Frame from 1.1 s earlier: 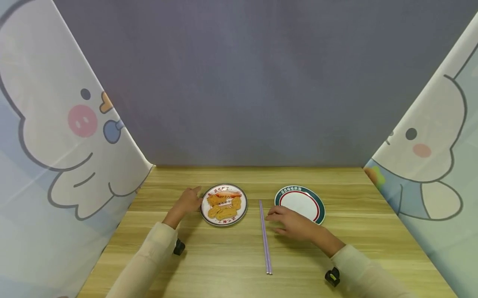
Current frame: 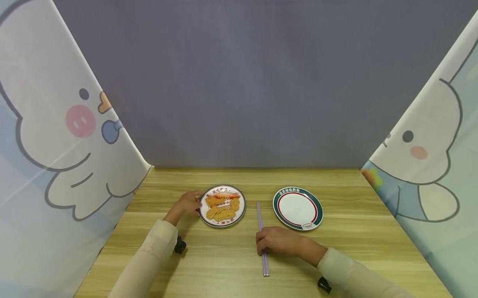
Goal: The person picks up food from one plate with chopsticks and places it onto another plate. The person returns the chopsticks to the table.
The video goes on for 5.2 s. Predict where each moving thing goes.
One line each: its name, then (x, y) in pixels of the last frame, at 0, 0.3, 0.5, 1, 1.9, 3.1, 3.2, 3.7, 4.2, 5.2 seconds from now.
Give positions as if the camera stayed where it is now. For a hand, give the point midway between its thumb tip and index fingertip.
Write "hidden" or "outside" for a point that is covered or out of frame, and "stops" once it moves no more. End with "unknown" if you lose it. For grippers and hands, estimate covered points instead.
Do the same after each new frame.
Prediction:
pair of purple chopsticks: (262, 238) (263, 238) (263, 238) (262, 233) (269, 208) (267, 206) (267, 206) (268, 206) (269, 203) (259, 197)
right hand: (261, 260) (262, 259) (263, 259) (258, 248) (267, 211) (265, 209) (265, 209) (265, 209) (266, 204) (255, 192)

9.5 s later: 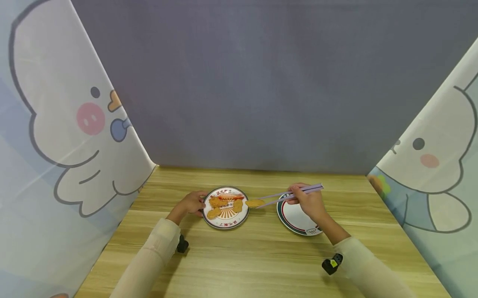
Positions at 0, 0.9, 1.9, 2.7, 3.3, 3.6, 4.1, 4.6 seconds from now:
pair of purple chopsticks: (288, 195) (313, 193) (323, 195) (323, 197) (313, 195) (306, 196) (291, 195) (283, 194)
golden fried chicken piece: (255, 204) (278, 198) (291, 199) stops
right hand: (292, 189) (317, 188) (328, 191) (327, 191) (316, 190) (307, 190) (293, 189) (285, 188)

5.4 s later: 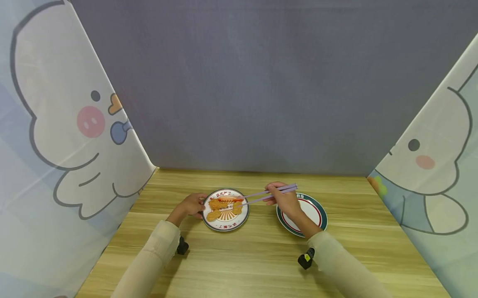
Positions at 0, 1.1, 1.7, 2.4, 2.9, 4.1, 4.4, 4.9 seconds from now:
pair of purple chopsticks: (267, 195) (249, 196) (246, 197) (245, 198) (246, 196) (263, 195) (269, 195) (276, 196)
golden fried chicken drumstick: (217, 204) (217, 204) (217, 203) (217, 203) (216, 203) (230, 201) (236, 201) (241, 201)
right hand: (267, 189) (248, 190) (245, 191) (247, 191) (249, 190) (269, 189) (274, 191) (282, 191)

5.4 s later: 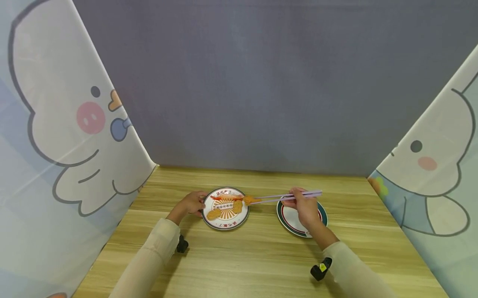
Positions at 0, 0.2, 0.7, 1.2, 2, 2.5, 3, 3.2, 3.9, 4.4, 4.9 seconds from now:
pair of purple chopsticks: (286, 198) (290, 198) (299, 200) (304, 201) (317, 206) (323, 209) (326, 211) (328, 210) (323, 202) (310, 200) (296, 200)
golden fried chicken drumstick: (251, 200) (254, 199) (261, 201) (266, 201) (276, 203) (284, 206) (286, 208) (287, 209) (291, 211) stops
right hand: (293, 192) (297, 193) (307, 195) (314, 197) (327, 203) (334, 206) (335, 207) (337, 206) (330, 199) (315, 197) (300, 196)

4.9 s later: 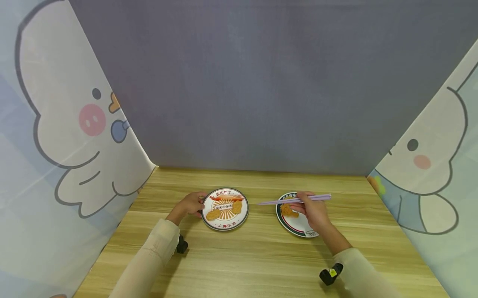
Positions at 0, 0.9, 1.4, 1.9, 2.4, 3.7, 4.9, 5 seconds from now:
pair of purple chopsticks: (295, 200) (274, 202) (262, 204) (251, 204) (243, 206) (238, 206) (245, 205) (248, 204)
right hand: (299, 196) (276, 197) (262, 200) (249, 201) (242, 201) (236, 204) (248, 201) (249, 201)

